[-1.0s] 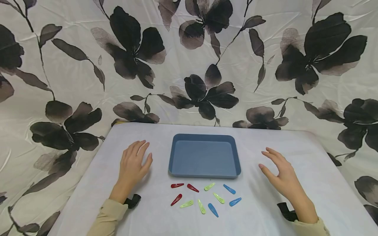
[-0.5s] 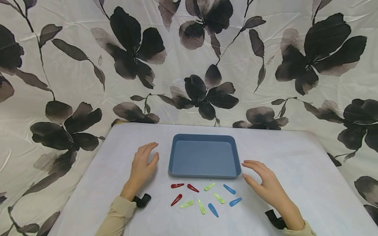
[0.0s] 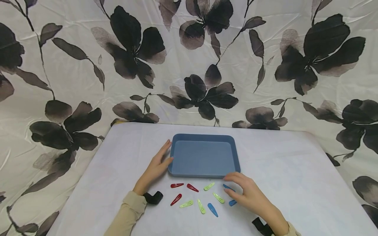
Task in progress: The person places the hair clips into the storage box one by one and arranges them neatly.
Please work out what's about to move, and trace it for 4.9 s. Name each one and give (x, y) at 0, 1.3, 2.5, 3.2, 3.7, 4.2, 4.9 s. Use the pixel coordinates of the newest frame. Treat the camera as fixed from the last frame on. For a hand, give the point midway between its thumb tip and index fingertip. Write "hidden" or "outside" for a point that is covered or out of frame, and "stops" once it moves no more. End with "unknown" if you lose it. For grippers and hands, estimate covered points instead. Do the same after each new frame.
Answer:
light green hair clip: (219, 198) (216, 197) (214, 175) (207, 149) (202, 136) (195, 135) (188, 141)
right hand: (217, 184) (215, 196) (210, 177) (202, 151) (196, 137) (190, 136) (183, 141)

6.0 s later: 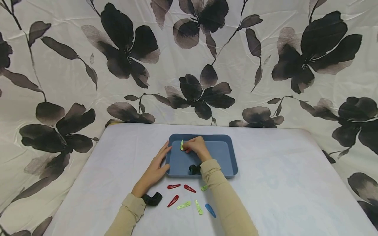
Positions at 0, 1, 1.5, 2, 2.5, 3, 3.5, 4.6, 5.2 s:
right hand: (178, 146) (178, 147) (178, 148) (178, 148) (178, 149) (178, 148) (182, 143) (204, 145) (212, 169)

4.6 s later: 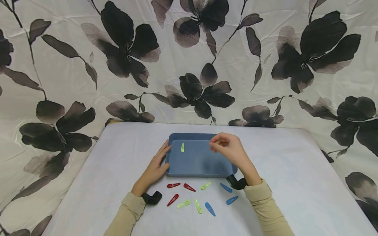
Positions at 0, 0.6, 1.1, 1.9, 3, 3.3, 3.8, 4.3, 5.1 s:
blue hair clip: (226, 187) (226, 187) (226, 187) hidden hidden hidden (223, 186) (213, 182) (204, 165)
right hand: (204, 144) (212, 168) (218, 181) (217, 188) (217, 187) (217, 185) (217, 183) (211, 181) (198, 163)

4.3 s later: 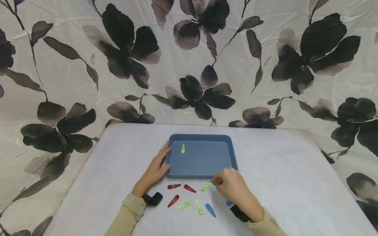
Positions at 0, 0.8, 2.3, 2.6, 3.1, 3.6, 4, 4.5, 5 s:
blue hair clip: (213, 183) (204, 166) (196, 139) (196, 140) (192, 145) (191, 149) stops
right hand: (211, 182) (198, 165) (191, 137) (192, 138) (188, 142) (187, 146) (187, 146) (192, 146) (197, 143)

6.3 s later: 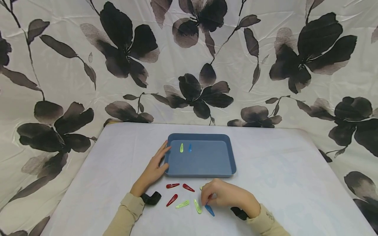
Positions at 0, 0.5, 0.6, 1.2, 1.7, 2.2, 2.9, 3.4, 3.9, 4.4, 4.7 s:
blue hair clip: (210, 209) (211, 210) (211, 210) (212, 211) (211, 211) (207, 201) (198, 186) (196, 175) (194, 161) (193, 150) (193, 149)
right hand: (200, 202) (203, 210) (203, 210) (206, 207) (208, 205) (203, 197) (195, 185) (193, 175) (190, 163) (188, 153) (189, 150)

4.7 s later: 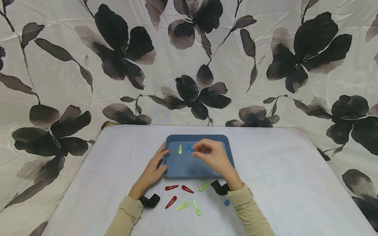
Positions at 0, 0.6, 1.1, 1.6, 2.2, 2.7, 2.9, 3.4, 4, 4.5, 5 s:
blue hair clip: (191, 150) (192, 147) (189, 142) (192, 139) (195, 146) (196, 150) stops
right hand: (187, 152) (187, 150) (184, 144) (187, 141) (191, 145) (192, 148) stops

